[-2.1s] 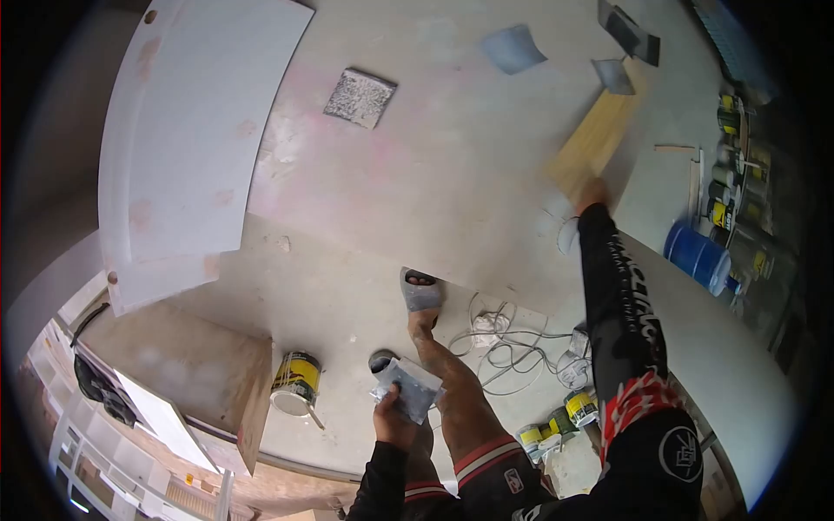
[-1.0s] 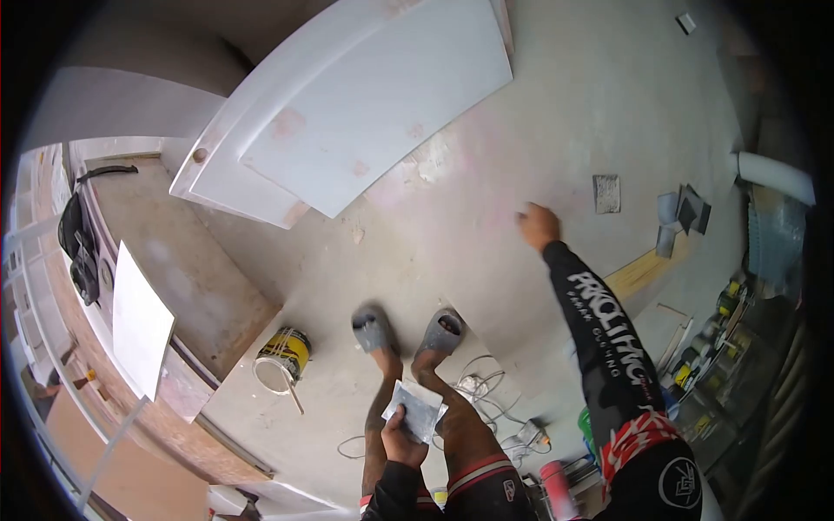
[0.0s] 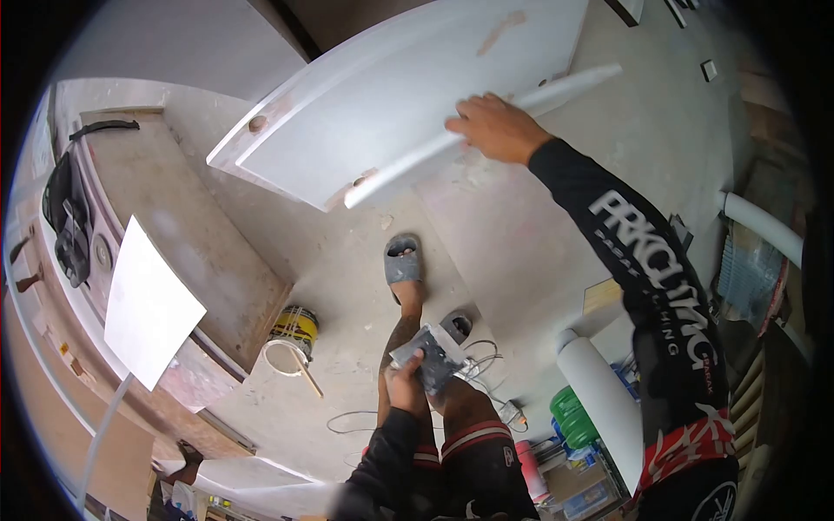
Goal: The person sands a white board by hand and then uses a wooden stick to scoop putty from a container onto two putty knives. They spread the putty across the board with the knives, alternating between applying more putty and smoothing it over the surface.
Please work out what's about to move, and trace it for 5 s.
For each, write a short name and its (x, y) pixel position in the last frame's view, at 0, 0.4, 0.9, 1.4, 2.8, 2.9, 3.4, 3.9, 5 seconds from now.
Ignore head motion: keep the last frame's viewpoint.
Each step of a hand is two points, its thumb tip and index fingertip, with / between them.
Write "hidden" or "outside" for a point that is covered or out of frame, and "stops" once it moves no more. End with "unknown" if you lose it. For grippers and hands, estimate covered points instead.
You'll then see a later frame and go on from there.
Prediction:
small white board: (476, 137) (556, 294) (531, 301) (520, 317) stops
steel putty knife: (430, 359) (467, 361) (456, 321) (423, 311) (458, 338) (467, 340) (489, 344) (443, 331) (286, 421)
steel putty knife: hidden hidden hidden hidden hidden hidden hidden (453, 327) (395, 399)
left hand: (419, 352)/(419, 340) (468, 359)/(463, 353) (449, 317)/(450, 309) (418, 311)/(422, 300) (455, 332)/(459, 327) (466, 333)/(470, 327) (491, 335)/(493, 334) (446, 335)/(446, 327) (267, 430)/(264, 421)
right hand: (468, 141)/(464, 130) (537, 293)/(528, 278) (491, 283)/(486, 267) (503, 268)/(521, 256) (565, 266)/(581, 264) (546, 282)/(564, 279) (556, 297)/(562, 290) (450, 330)/(450, 317) (380, 384)/(379, 385)

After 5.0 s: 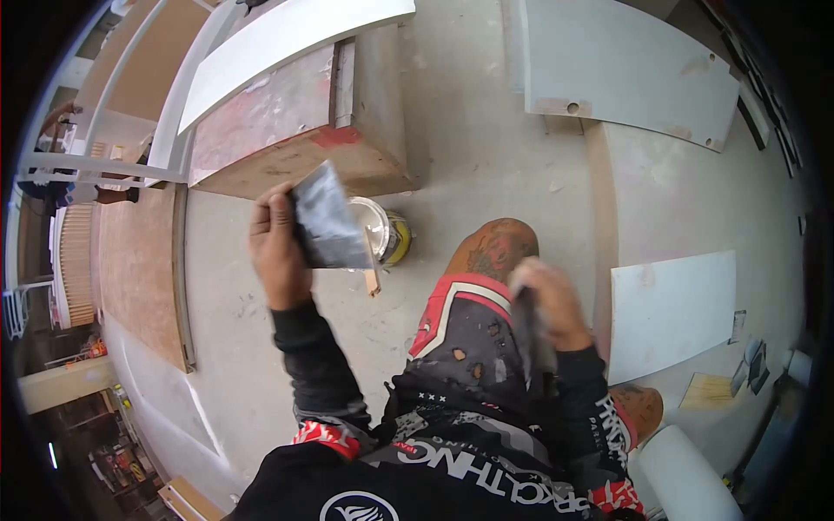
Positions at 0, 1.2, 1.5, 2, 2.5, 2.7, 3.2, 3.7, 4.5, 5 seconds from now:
steel putty knife: (326, 224) (325, 266) (357, 257) (487, 198) (488, 166) (488, 126) (473, 152) (499, 164) (526, 169) (539, 167)
steel putty knife: (525, 326) (392, 300) (413, 301) (521, 231) (568, 206) (581, 208) (562, 231) (651, 214) (580, 229) (565, 263)
yellow putty can: (378, 234) (364, 234) (396, 227) (517, 168) (542, 180) stops
wooden stick: (371, 274) (384, 244) (412, 239) (528, 179) (553, 179) (580, 163) (554, 182) (613, 152) (570, 156) (602, 179)
left hand: (284, 201)/(296, 188) (338, 244)/(340, 248) (369, 224)/(374, 237) (497, 175)/(500, 186) (476, 124)/(490, 152) (456, 98)/(478, 108) (451, 143)/(455, 144) (492, 153)/(494, 152) (529, 165)/(527, 174) (533, 173)/(537, 162)
right hand: (526, 276)/(517, 285) (388, 258)/(391, 241) (417, 246)/(421, 229) (548, 184)/(554, 174) (589, 171)/(584, 179) (591, 156)/(593, 165) (568, 176)/(569, 175) (647, 132)/(647, 139) (589, 140)/(596, 141) (577, 235)/(571, 244)

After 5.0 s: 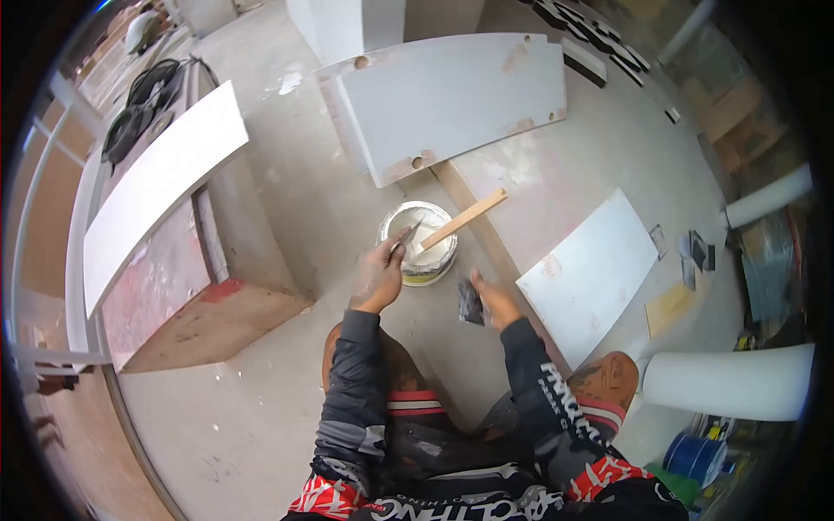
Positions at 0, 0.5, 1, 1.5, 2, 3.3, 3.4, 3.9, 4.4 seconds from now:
steel putty knife: (405, 238) (408, 218) (429, 236) (435, 256) (523, 235) (514, 261) (513, 264) (513, 259) (509, 256)
steel putty knife: (470, 302) (470, 262) (447, 250) (478, 242) (549, 295) (625, 210) (632, 202) (628, 197) (622, 199)
left hand: (401, 247)/(402, 235) (401, 234)/(405, 211) (401, 263)/(434, 239) (403, 247)/(416, 242) (495, 265)/(509, 243) (499, 250)/(503, 261) (497, 253)/(500, 264) (500, 249)/(501, 258) (497, 245)/(500, 254)
right hand: (468, 273)/(468, 284) (490, 256)/(483, 253) (461, 232)/(449, 228) (509, 284)/(490, 258) (564, 302)/(556, 291) (628, 217)/(626, 209) (634, 209)/(633, 201) (632, 201)/(632, 197) (626, 204)/(626, 198)

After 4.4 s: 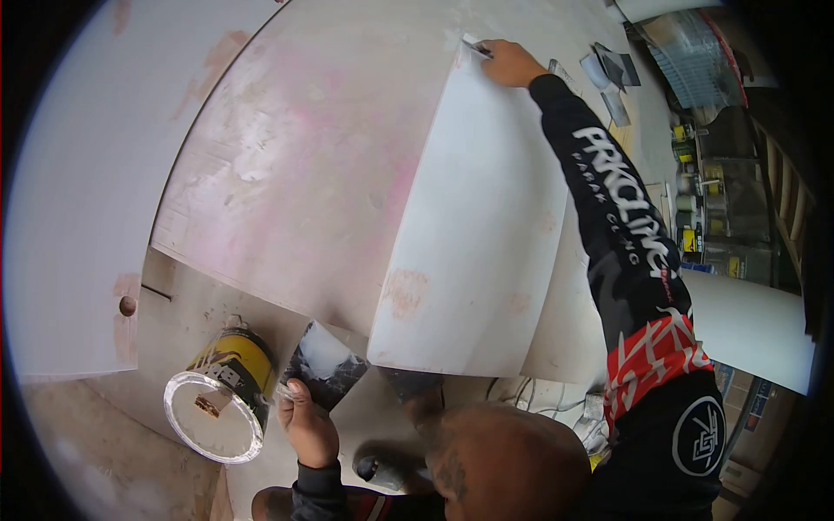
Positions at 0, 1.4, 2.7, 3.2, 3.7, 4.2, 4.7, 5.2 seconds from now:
steel putty knife: (322, 367) (329, 385) (320, 421) (362, 447) (337, 407) (306, 383) (296, 379) (297, 381)
steel putty knife: (478, 49) (471, 82) (392, 420) (458, 408) (545, 102) (498, 71) (516, 55) (497, 53)
left hand: (290, 380)/(307, 376) (294, 399)/(310, 383) (289, 423)/(297, 407) (333, 459)/(358, 432) (347, 433)/(339, 399) (306, 414)/(291, 375) (288, 409)/(280, 372) (287, 409)/(282, 374)
right hand: (490, 57)/(485, 44) (489, 97)/(465, 81) (429, 430)/(396, 421) (475, 413)/(454, 395) (564, 136)/(561, 107) (509, 85)/(500, 65) (519, 63)/(516, 59) (507, 65)/(494, 49)

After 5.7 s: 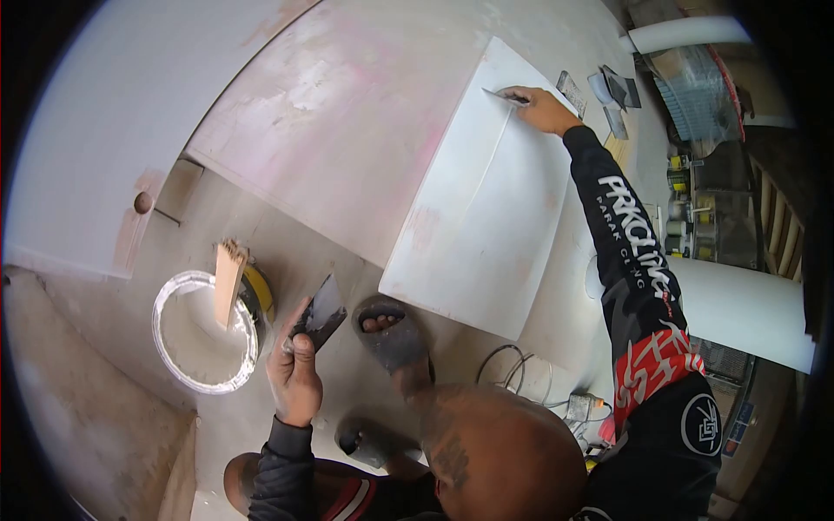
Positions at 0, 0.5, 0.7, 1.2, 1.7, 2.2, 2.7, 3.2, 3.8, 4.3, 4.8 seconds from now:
steel putty knife: (319, 314) (326, 336) (325, 341) (325, 329) (418, 318) (402, 264) (322, 262) (313, 265) (319, 283) (326, 324) (338, 327)
steel putty knife: (506, 96) (454, 223) (435, 293) (436, 348) (490, 331) (567, 107) (532, 77) (552, 74) (531, 90) (491, 196) (440, 355)
left hand: (302, 336)/(304, 305) (303, 344)/(317, 359) (300, 345)/(314, 361) (291, 331)/(308, 329) (384, 321)/(405, 295) (383, 310)/(402, 271) (321, 287)/(308, 259) (305, 288)/(299, 262) (303, 309)/(300, 278) (302, 337)/(319, 338) (315, 333)/(332, 323)
right hand: (521, 111)/(503, 95) (476, 239)/(451, 214) (457, 303)/(432, 280) (463, 372)/(439, 351) (506, 339)/(485, 312) (579, 134)/(578, 119) (541, 88)/(534, 73) (551, 81)/(552, 81) (544, 103)/(523, 89) (511, 207)/(486, 184) (455, 363)/(440, 344)

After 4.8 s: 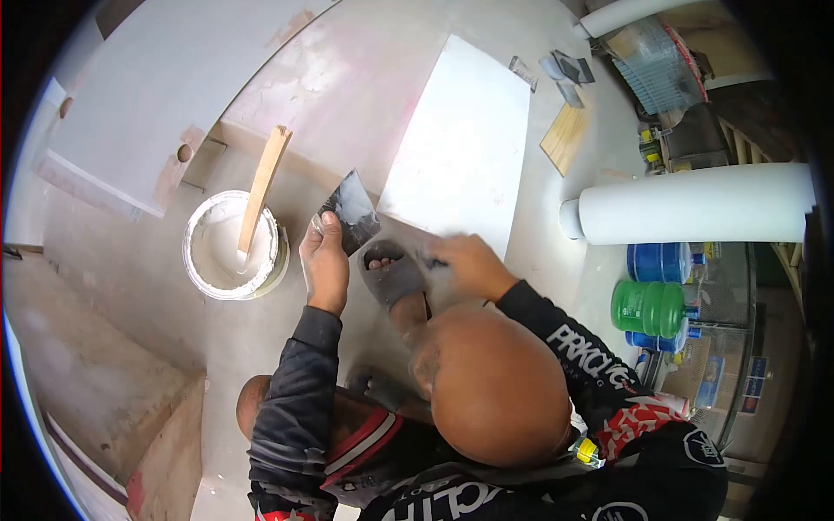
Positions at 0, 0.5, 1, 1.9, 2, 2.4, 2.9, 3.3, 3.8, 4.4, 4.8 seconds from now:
steel putty knife: (348, 212) (410, 199) (436, 161) (369, 165) (369, 168) (362, 170) (363, 173) (361, 184) (358, 201) (368, 212) (440, 219)
steel putty knife: (434, 259) (474, 215) (525, 113) (516, 65) (510, 64) (506, 62) (506, 63) (498, 67) (483, 124) (450, 262) (481, 215)
left hand: (330, 212)/(342, 215) (379, 188)/(399, 180) (420, 194)/(455, 158) (374, 173)/(360, 165) (373, 175)/(359, 169) (367, 179)/(355, 171) (368, 180)/(355, 174) (367, 185)/(357, 178) (344, 206)/(344, 200) (342, 206)/(351, 205) (417, 203)/(431, 199)
right hand: (448, 266)/(432, 248) (481, 231)/(452, 204) (529, 135)/(528, 119) (516, 75)/(517, 72) (509, 71)/(510, 70) (503, 69)/(499, 63) (510, 69)/(507, 64) (509, 76)/(495, 68) (499, 135)/(481, 121) (466, 269)/(453, 247) (500, 236)/(485, 204)

